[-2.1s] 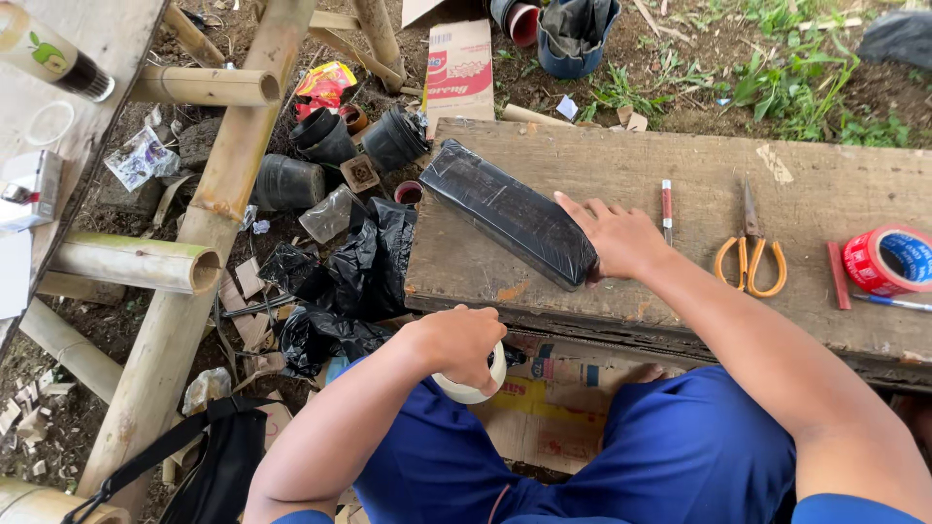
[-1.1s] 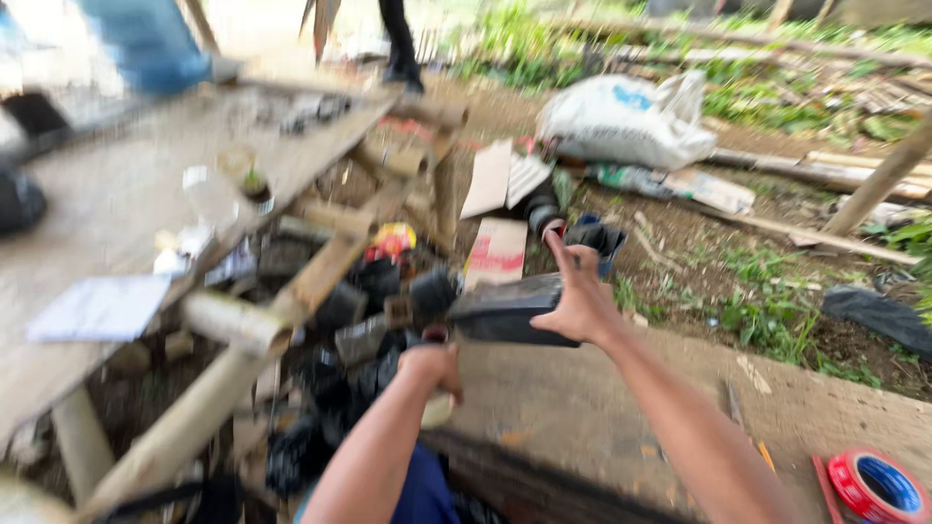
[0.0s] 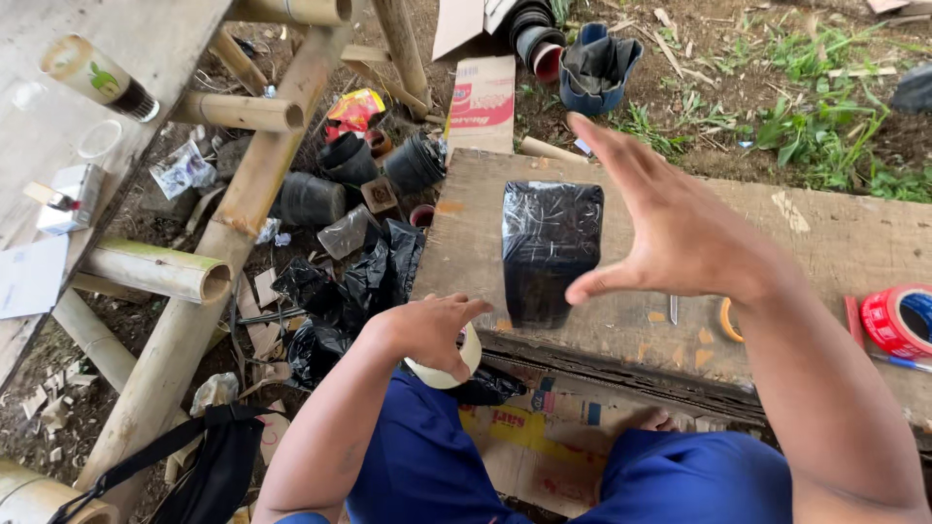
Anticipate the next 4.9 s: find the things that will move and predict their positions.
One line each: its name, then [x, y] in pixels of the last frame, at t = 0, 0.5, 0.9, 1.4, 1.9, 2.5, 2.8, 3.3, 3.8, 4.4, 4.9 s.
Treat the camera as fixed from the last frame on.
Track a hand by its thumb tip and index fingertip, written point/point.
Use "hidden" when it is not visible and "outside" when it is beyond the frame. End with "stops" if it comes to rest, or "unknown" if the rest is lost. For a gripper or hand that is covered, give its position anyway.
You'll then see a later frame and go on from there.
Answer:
black plastic-wrapped box: [549, 255] [549, 255] [549, 255] [549, 255] [549, 255] [540, 268] [487, 254] [470, 246] [514, 220] [576, 171] [532, 188]
roll of clear tape: [444, 355] [439, 362] [437, 357] [436, 367] [451, 367] [421, 310] [427, 321] [436, 326] [443, 331] [442, 332] [385, 309]
left hand: [458, 383]/[488, 308] [448, 385]/[493, 330] [446, 380]/[488, 317] [449, 384]/[484, 314] [466, 388]/[501, 321] [475, 337]/[482, 263] [449, 332]/[454, 255] [450, 321]/[449, 253] [455, 344]/[470, 285] [455, 340]/[473, 277] [404, 312]/[398, 257]
right hand: [573, 300]/[579, 127] [626, 333]/[607, 252] [575, 339]/[563, 257] [584, 318]/[590, 249] [613, 267]/[620, 258] [567, 343]/[548, 284] [544, 320]/[541, 253] [542, 316]/[550, 235] [590, 280]/[602, 203] [609, 222]/[580, 218] [560, 260]/[610, 193]

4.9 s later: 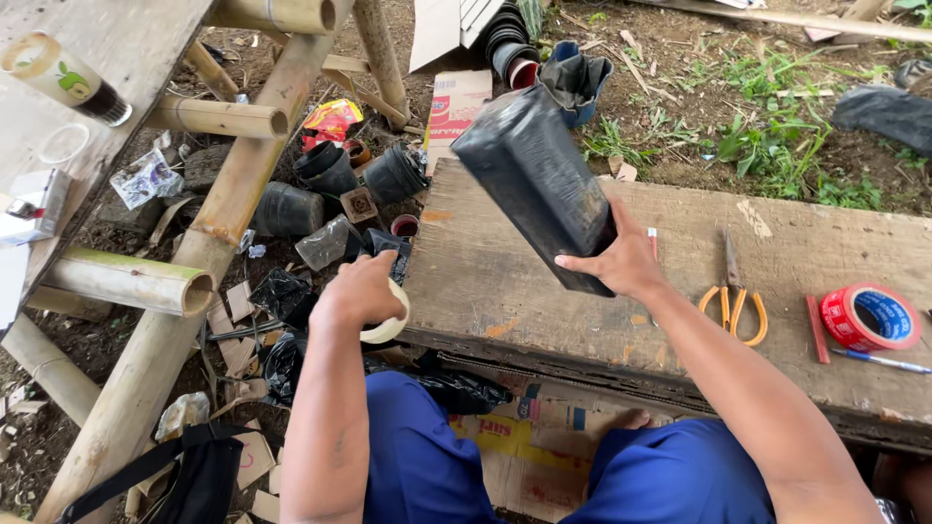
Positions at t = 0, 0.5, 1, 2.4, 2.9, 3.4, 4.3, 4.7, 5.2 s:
black plastic-wrapped box: [542, 189] [565, 200] [541, 216] [567, 254] stops
roll of clear tape: [379, 313] [484, 340] [445, 348] [450, 343] [451, 284] [339, 234] [472, 196] [434, 265] [386, 309]
left hand: [399, 316]/[391, 259] [481, 364]/[508, 239] [456, 367]/[493, 270] [471, 363]/[502, 267] [475, 289]/[456, 199] [375, 242]/[231, 152] [397, 197]/[453, 166] [380, 250]/[427, 227] [349, 275]/[386, 259]
right hand: [557, 262]/[604, 197] [561, 253]/[598, 205] [553, 273]/[598, 208] [568, 319]/[585, 243] [627, 409]/[643, 355] [668, 480]/[766, 417] [734, 471]/[721, 467] [841, 305]/[914, 159] [525, 226]/[548, 151]

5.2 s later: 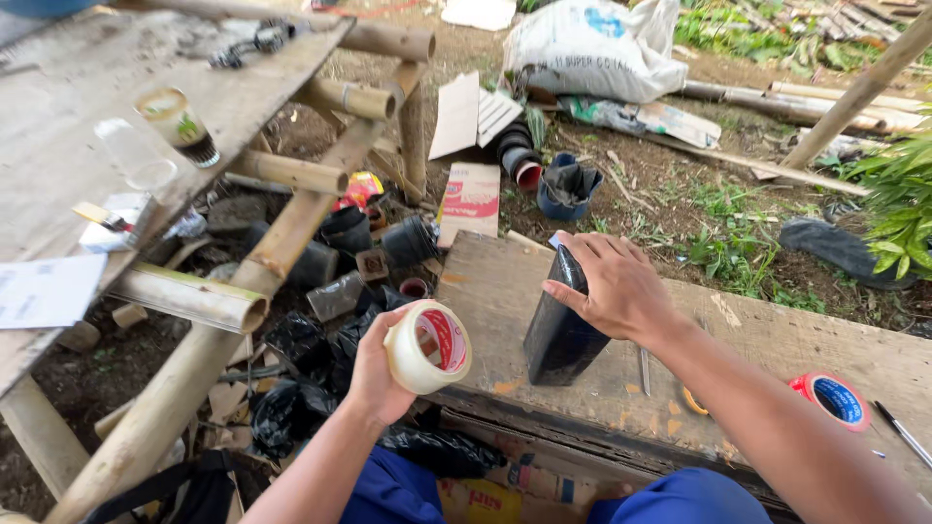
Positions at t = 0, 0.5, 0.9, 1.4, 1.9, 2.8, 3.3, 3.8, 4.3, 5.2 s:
black plastic-wrapped box: [565, 320] [565, 320] [570, 319] [558, 298] [544, 280] [539, 344] [526, 354] [583, 283] [554, 304] [554, 304]
roll of clear tape: [428, 346] [411, 315] outside [331, 421] [330, 397] [409, 383] [400, 394] [402, 401] [511, 406] [626, 338]
left hand: [401, 312]/[433, 303] [371, 282]/[406, 277] [273, 504]/[323, 454] [277, 408]/[317, 380] [287, 380]/[316, 362] [378, 357]/[402, 345] [369, 373]/[393, 366] [376, 378]/[398, 367] [520, 411]/[486, 351] [602, 246]/[585, 207]
right hand: [554, 286]/[570, 232] [642, 276]/[659, 210] [545, 337]/[633, 290] [520, 361]/[579, 333] [585, 350]/[565, 330] [576, 397]/[576, 342] [524, 400]/[521, 305] [539, 332]/[613, 286] [573, 415]/[588, 363] [634, 335]/[613, 344]

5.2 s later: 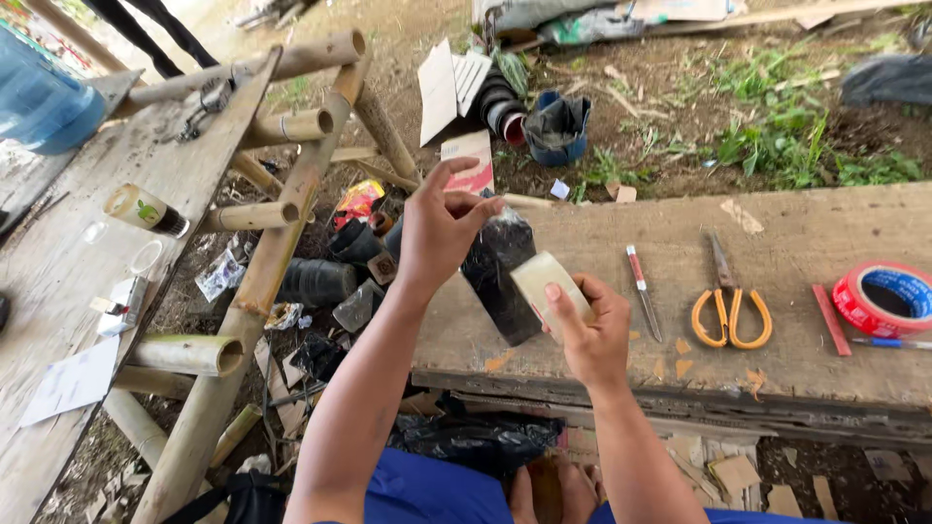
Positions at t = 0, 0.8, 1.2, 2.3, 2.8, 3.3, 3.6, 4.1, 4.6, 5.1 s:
black plastic-wrapped box: [499, 274] [499, 274] [499, 274] [465, 288] [517, 340] [507, 342] [524, 359] [527, 362] [539, 365] [536, 356]
roll of clear tape: [550, 293] [543, 281] [541, 292] [481, 274] [440, 304] [440, 303] [460, 327] [456, 328] [492, 322] [672, 357]
left hand: [499, 202]/[475, 164] [511, 265]/[499, 193] [372, 425]/[341, 402] [435, 306]/[432, 231] [451, 359]/[388, 289] [466, 362]/[411, 285] [457, 368]/[421, 289] [437, 305]/[445, 313] [454, 306]/[458, 316] [455, 300]/[458, 312]
right hand: [549, 289]/[545, 300] [546, 275]/[541, 287] [550, 286]/[543, 299] [557, 297]/[549, 296] [568, 321]/[628, 283] [456, 325]/[465, 266] [471, 337]/[476, 307] [467, 344]/[475, 319] [490, 343]/[511, 324] [666, 342]/[686, 360]

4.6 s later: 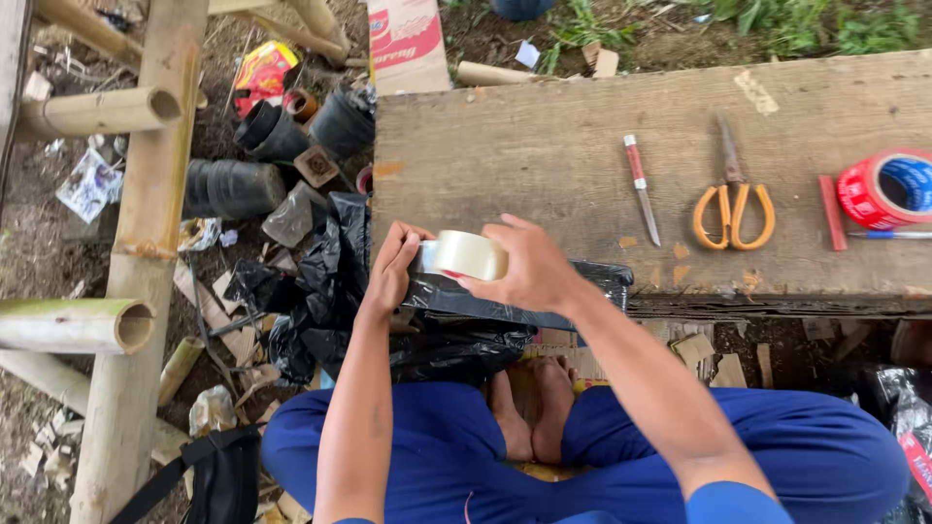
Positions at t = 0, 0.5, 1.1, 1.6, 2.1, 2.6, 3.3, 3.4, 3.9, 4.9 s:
black plastic-wrapped box: [517, 291] [510, 289] [497, 297] [481, 317] [507, 306] [521, 347] [450, 441] [424, 401] [300, 415] [418, 379]
roll of clear tape: [470, 258] [672, 279] [664, 291] [667, 283] [659, 284] [686, 298] [549, 271] [512, 254] [562, 214] [603, 242]
left hand: [413, 233]/[419, 244] [414, 225]/[420, 238] [416, 231]/[419, 204] [535, 286]/[462, 225] [622, 354]/[617, 246] [627, 357]/[646, 243] [581, 369]/[502, 230] [553, 347]/[478, 224] [419, 321]/[433, 223] [457, 220]/[466, 239]
right hand: [472, 286]/[493, 258] [668, 264]/[686, 281] [675, 267]/[683, 280] [675, 262]/[685, 276] [666, 264]/[679, 279] [683, 268]/[693, 286] [500, 266]/[529, 258] [477, 240]/[500, 242] [539, 174]/[606, 209] [589, 193]/[617, 237]

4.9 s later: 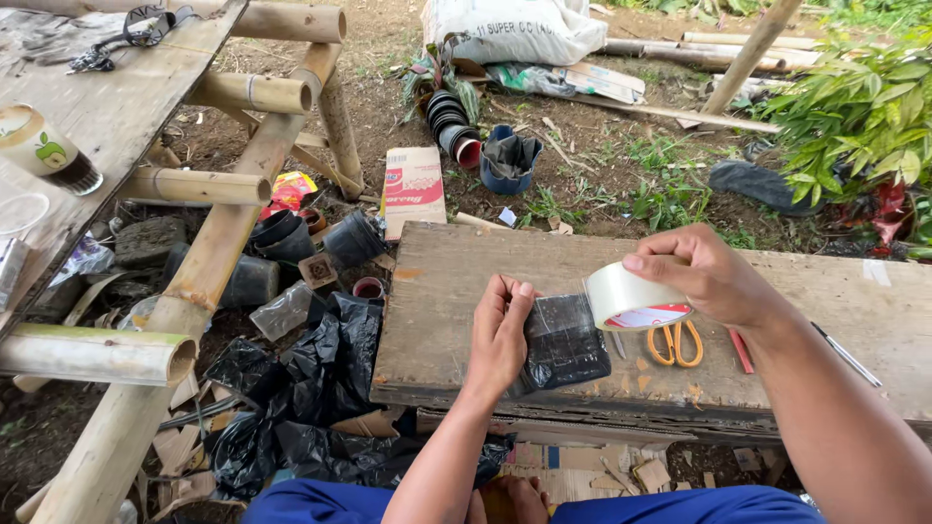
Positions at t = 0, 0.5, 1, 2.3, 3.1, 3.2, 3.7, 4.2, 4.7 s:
black plastic-wrapped box: [556, 345] [566, 343] [561, 350] [484, 354] [518, 360] [518, 358] [510, 354] [506, 362] [508, 368]
roll of clear tape: [638, 295] [642, 305] [633, 321] [447, 319] [450, 318] [452, 315] [495, 321] [494, 327] [641, 362]
left hand: [525, 284]/[525, 301] [531, 293]/[527, 310] [522, 291]/[509, 294] [428, 353]/[405, 276] [462, 356]/[427, 289] [460, 356]/[423, 289] [427, 303]/[433, 309] [423, 306]/[425, 316] [427, 306]/[434, 319]
right hand: [632, 261]/[644, 295] [641, 275]/[669, 301] [635, 289]/[629, 299] [554, 325]/[554, 314] [457, 341]/[467, 296] [458, 344]/[467, 320] [513, 320]/[511, 328] [506, 320]/[507, 329] [630, 350]/[639, 363]

